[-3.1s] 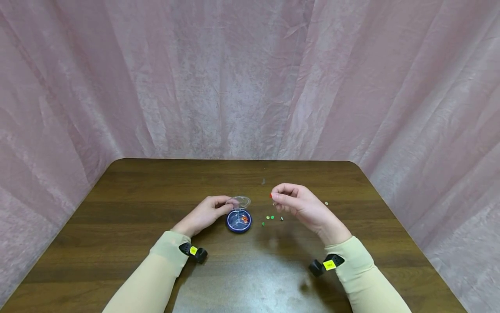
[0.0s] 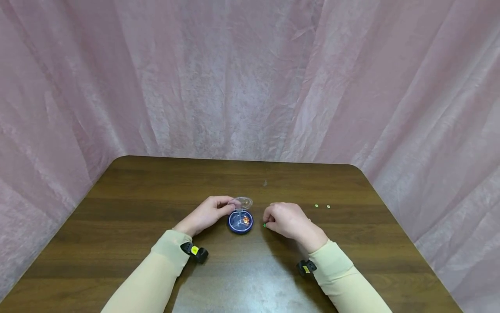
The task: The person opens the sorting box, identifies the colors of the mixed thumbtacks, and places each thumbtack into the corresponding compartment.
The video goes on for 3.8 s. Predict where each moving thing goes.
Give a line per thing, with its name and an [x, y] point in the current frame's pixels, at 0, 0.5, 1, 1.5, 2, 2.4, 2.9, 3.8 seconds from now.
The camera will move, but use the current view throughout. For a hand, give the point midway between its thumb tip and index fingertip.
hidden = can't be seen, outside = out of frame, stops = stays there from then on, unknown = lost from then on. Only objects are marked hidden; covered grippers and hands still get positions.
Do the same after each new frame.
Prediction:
green thumbtack: [265, 225] [265, 225] [265, 226] [265, 226] [264, 227] [255, 218] [262, 196] hidden
right hand: [265, 223] [265, 224] [267, 226] [266, 223] [266, 225] [255, 216] [261, 200] unknown

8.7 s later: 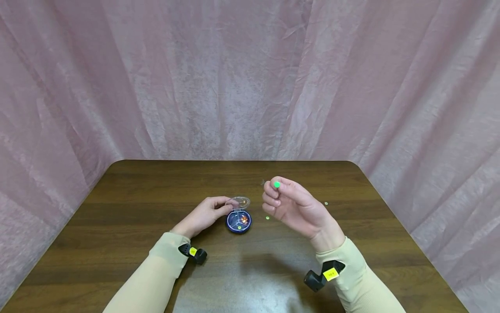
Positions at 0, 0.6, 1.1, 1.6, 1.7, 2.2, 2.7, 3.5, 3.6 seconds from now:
green thumbtack: [277, 184] [247, 212] [243, 224] [242, 227] stops
green thumbtack: [267, 218] [267, 218] [267, 218] [267, 218] [267, 218] [267, 218] [267, 218] [258, 211] [255, 209]
right hand: [274, 190] [246, 214] [243, 223] [242, 225] [244, 224] [271, 211] [269, 216] [259, 211] [256, 210]

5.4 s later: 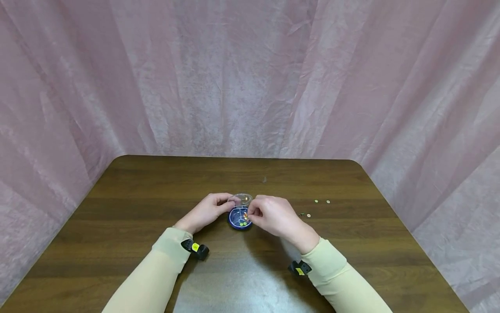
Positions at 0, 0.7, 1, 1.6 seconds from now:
right hand: [249, 216] [247, 219] [247, 219] [284, 204]

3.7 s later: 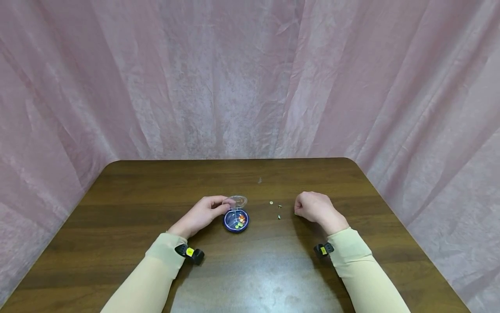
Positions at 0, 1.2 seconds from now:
right hand: [298, 211] [275, 190]

